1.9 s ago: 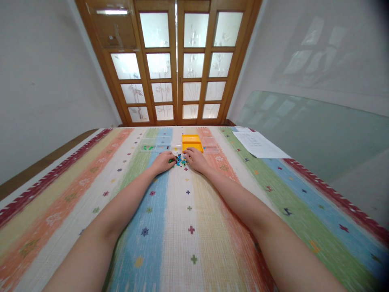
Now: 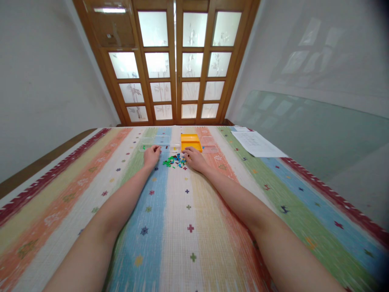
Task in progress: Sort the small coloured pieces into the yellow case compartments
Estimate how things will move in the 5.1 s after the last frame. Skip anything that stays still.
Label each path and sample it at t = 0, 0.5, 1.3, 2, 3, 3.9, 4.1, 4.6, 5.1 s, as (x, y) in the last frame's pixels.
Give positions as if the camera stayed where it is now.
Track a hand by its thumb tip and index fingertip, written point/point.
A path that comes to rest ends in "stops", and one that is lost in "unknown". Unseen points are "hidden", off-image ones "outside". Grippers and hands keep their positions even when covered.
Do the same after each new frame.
small green piece: (159, 148) (148, 149) hidden hidden hidden hidden hidden hidden hidden
left hand: (160, 148)/(161, 148) (148, 147)/(147, 143) (165, 153)/(168, 152) (172, 160)/(177, 160) (168, 156)/(170, 154) (169, 154)/(169, 151) (169, 154)/(170, 151) (170, 153)/(170, 152) (170, 150)/(169, 151)

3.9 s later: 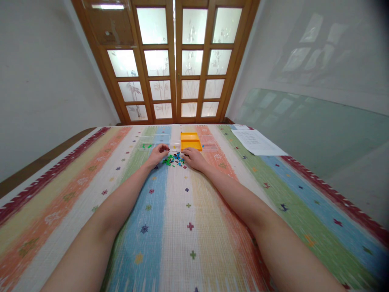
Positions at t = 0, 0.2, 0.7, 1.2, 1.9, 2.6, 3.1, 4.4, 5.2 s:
left hand: (169, 152)/(168, 150) (169, 152)/(169, 150) (169, 151)/(170, 151) (170, 148)/(168, 150) (165, 148)/(165, 146) (164, 149)/(164, 142) (167, 153)/(170, 150) (171, 158)/(174, 158) (164, 152)/(169, 150)

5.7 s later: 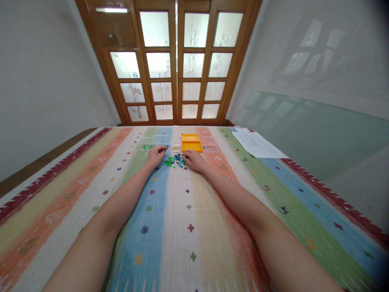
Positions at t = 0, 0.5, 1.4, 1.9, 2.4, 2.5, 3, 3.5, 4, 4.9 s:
left hand: (164, 152)/(168, 149) (165, 152)/(167, 150) (166, 152)/(168, 150) (166, 152)/(168, 151) (166, 152)/(169, 151) (166, 152)/(169, 151) (165, 152)/(168, 150) (165, 151)/(167, 150) (160, 150)/(165, 146) (149, 147)/(144, 140)

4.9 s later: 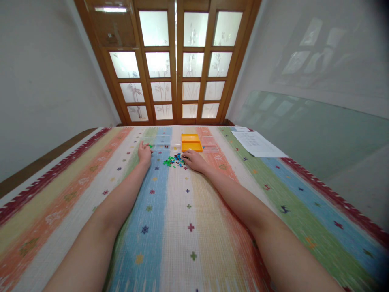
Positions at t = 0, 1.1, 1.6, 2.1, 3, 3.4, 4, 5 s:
left hand: (149, 147)/(144, 140) (178, 162)/(181, 155) (180, 163)/(183, 159) (182, 163)/(185, 156) (180, 160)/(182, 159) (179, 160)/(180, 160) (178, 162)/(183, 160) (179, 157)/(184, 156)

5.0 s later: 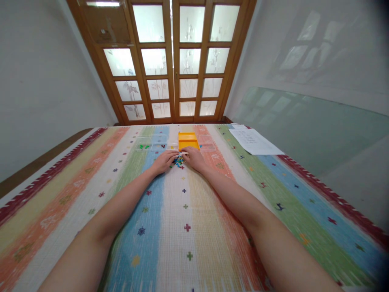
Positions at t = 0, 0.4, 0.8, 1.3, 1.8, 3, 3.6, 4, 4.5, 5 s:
small blue piece: hidden hidden (183, 154) (202, 145) stops
left hand: (176, 157)/(181, 155) (175, 155)/(181, 156) (176, 156)/(181, 155) (171, 157)/(174, 156) (168, 157)/(171, 157) (171, 158)/(176, 157) (169, 158)/(174, 157) (165, 151)/(170, 149) (161, 149)/(165, 144) (161, 148)/(162, 142)
right hand: (183, 155)/(180, 152) (182, 155)/(181, 153) (181, 155)/(181, 155) (204, 142)/(202, 143) (208, 142)/(207, 144) (192, 148)/(191, 151) stops

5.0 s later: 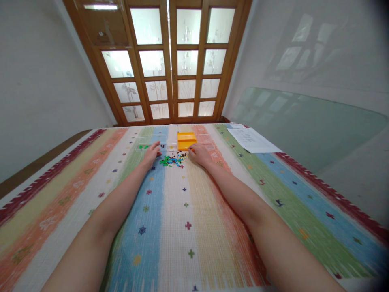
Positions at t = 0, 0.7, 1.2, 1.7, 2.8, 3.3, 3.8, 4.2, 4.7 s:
left hand: (160, 148)/(161, 142) (168, 155)/(171, 155) (168, 155)/(171, 156) (168, 156)/(171, 156) (168, 156)/(171, 156) (168, 156)/(171, 157) (169, 158)/(172, 156) (173, 164)/(175, 158) (167, 158)/(171, 157)
right hand: (190, 150)/(189, 152) (186, 158)/(184, 158) (187, 153)/(187, 153) (193, 148)/(190, 148) (189, 151)/(186, 149) (185, 156)/(181, 157) (181, 160)/(176, 158) (180, 163)/(176, 158) (184, 160)/(179, 159)

